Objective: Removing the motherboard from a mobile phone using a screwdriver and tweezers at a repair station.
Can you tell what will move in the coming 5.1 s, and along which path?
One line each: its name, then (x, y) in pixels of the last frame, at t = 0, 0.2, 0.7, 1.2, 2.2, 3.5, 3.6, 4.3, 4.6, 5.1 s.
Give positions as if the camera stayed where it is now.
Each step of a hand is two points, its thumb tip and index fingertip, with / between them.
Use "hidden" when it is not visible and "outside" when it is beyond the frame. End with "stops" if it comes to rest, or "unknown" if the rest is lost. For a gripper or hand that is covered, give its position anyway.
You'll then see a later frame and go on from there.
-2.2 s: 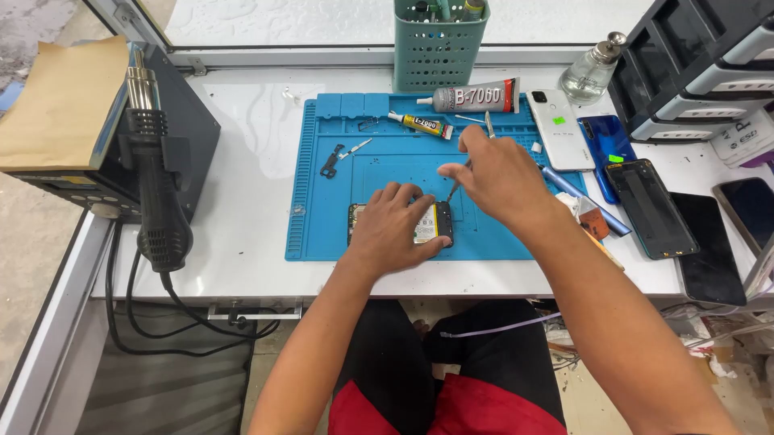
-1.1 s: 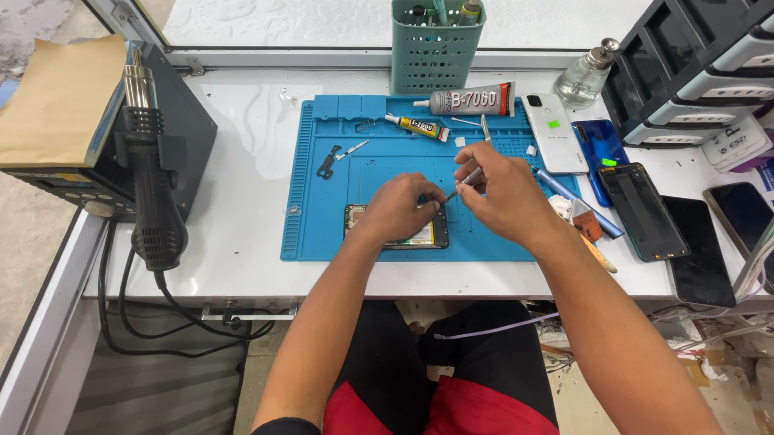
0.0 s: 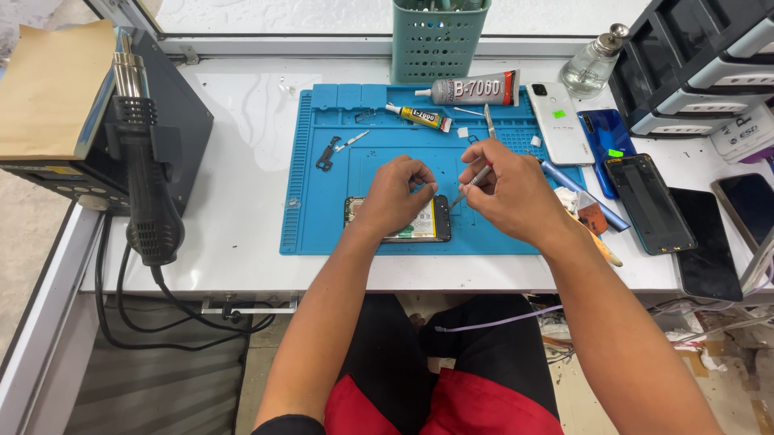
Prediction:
left hand: (430, 189)/(430, 185) (430, 188)/(431, 185) (419, 183)/(423, 179) (362, 151)/(367, 146) (376, 150)/(378, 150) (438, 212)/(443, 205) stops
right hand: (470, 191)/(466, 165) (468, 191)/(465, 165) (459, 184)/(464, 169) (454, 182)/(467, 166) (452, 196)/(447, 148) (468, 198)/(464, 161) (463, 196)/(465, 156) (473, 192)/(470, 162) stops

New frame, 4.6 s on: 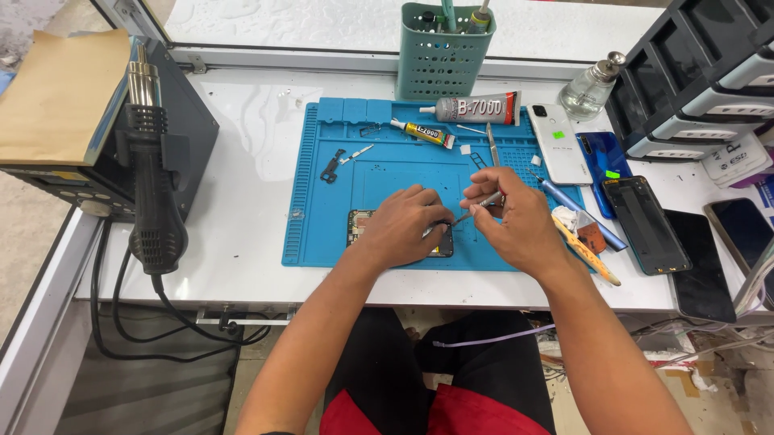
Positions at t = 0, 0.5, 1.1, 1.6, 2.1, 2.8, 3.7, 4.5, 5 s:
left hand: (445, 227)/(449, 221) (444, 228)/(447, 222) (444, 226)/(444, 222) (434, 205)/(432, 204) (376, 168)/(382, 167) (376, 165)/(377, 164) (444, 215)/(446, 213) (441, 223)/(446, 221) (443, 236)/(452, 229)
right hand: (476, 210)/(473, 182) (475, 210)/(473, 183) (481, 208)/(483, 183) (480, 216)/(477, 189) (471, 215)/(470, 190) (461, 224)/(458, 192) (471, 221)/(467, 188) (469, 224)/(470, 183) (473, 234)/(473, 174)

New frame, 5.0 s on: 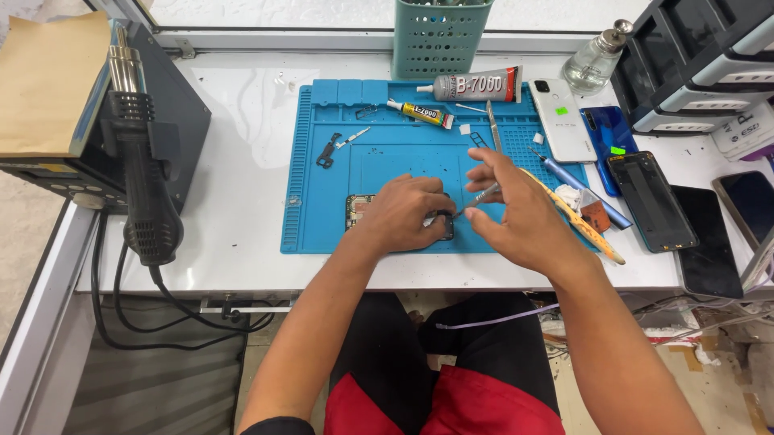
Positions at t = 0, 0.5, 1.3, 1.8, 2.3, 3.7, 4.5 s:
small silver screwdriver: (481, 197) (483, 198) (486, 197) (485, 208) (478, 211) (472, 214) (482, 210)
left hand: (443, 219)/(452, 212) (444, 219)/(453, 212) (448, 221)/(451, 214) (441, 205)/(442, 204) (395, 156)/(400, 156) (440, 212)/(444, 201) (452, 235)/(451, 220)
right hand: (473, 216)/(472, 154) (476, 214)/(472, 160) (477, 207)/(475, 166) (478, 219)/(473, 177) (457, 216)/(470, 182) (460, 239)/(456, 186) (477, 219)/(471, 182)

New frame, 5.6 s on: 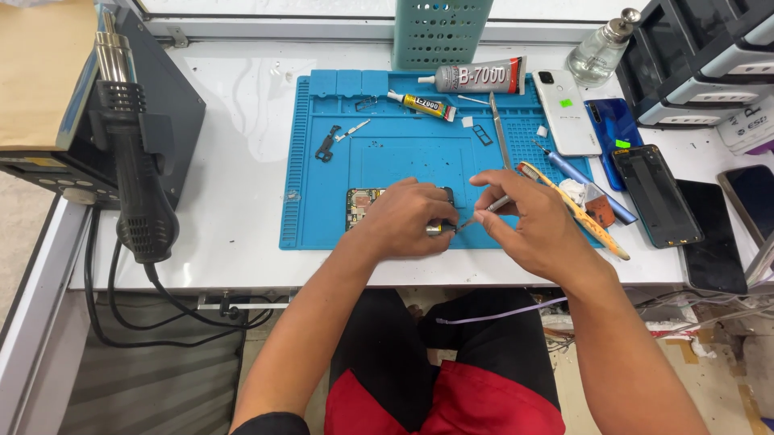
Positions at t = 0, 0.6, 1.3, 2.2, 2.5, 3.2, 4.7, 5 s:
small silver screwdriver: (490, 209) (487, 211) (499, 206) (481, 186) (476, 182) (458, 172) (467, 164) (466, 168)
left hand: (453, 233)/(455, 224) (452, 235)/(454, 225) (449, 221)/(450, 217) (375, 145)/(381, 139) (427, 179)/(431, 171) (434, 192)/(438, 189) stops
right hand: (482, 217)/(472, 181) (475, 222)/(465, 188) (493, 209)/(495, 181) (478, 188)/(478, 167) (469, 184)/(470, 160) (443, 183)/(443, 157) (452, 174)/(457, 139) (448, 187)/(449, 139)

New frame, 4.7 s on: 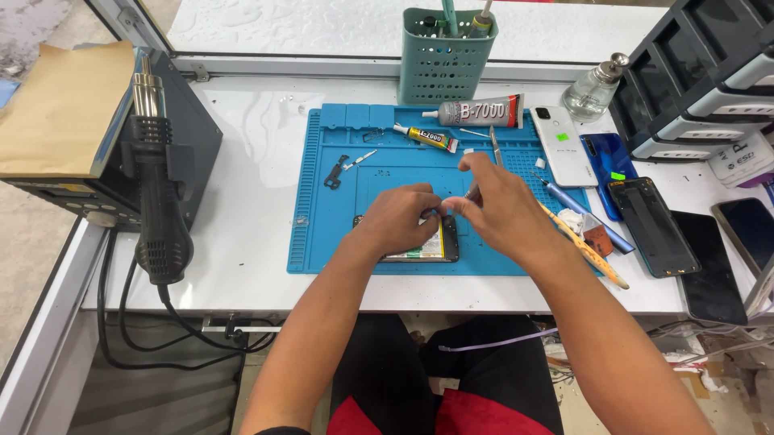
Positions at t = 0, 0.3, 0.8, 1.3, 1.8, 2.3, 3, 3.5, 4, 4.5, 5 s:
left hand: (434, 216)/(440, 217) (436, 218)/(441, 219) (436, 219)/(442, 219) (436, 220)/(442, 220) (436, 222)/(443, 220) (436, 226)/(443, 226) (407, 187)/(413, 186) (360, 173)/(366, 169) (378, 171)/(383, 172) (395, 172)/(400, 165) (423, 190)/(430, 184)
right hand: (455, 204)/(459, 171) (451, 216)/(452, 171) (463, 210)/(456, 180) (452, 209)/(454, 176) (464, 210)/(457, 177) (469, 214)/(459, 182) (477, 211)/(470, 179) (466, 203)/(475, 177) (456, 201)/(466, 172) (463, 202)/(467, 173) (465, 221)/(455, 173)

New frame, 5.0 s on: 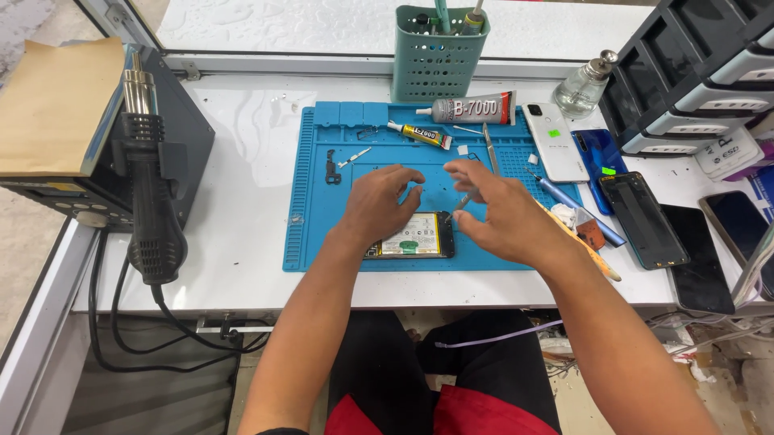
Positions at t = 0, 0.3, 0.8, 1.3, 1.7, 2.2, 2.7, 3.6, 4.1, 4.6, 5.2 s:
small silver screwdriver: (467, 198) (470, 199) (475, 193) (473, 198) (472, 201) (476, 203) (473, 204) (474, 197) (468, 194) (451, 192) (459, 187)
left hand: (417, 186)/(424, 180) (423, 192)/(429, 188) (438, 220)/(435, 217) (441, 226)/(443, 215) (434, 222)/(443, 214) (437, 222)/(445, 217) (436, 223)/(444, 220) (409, 189)/(414, 188) (369, 171)/(375, 166) (373, 172)/(377, 168) (424, 193)/(428, 184)
right hand: (459, 216)/(449, 168) (465, 210)/(457, 163) (450, 209)/(463, 154) (467, 211)/(458, 170) (462, 218)/(457, 172) (470, 211)/(464, 176) (467, 208)/(459, 176) (472, 198)/(470, 170) (462, 197)/(464, 166) (444, 196)/(434, 169) (450, 187)/(453, 157)

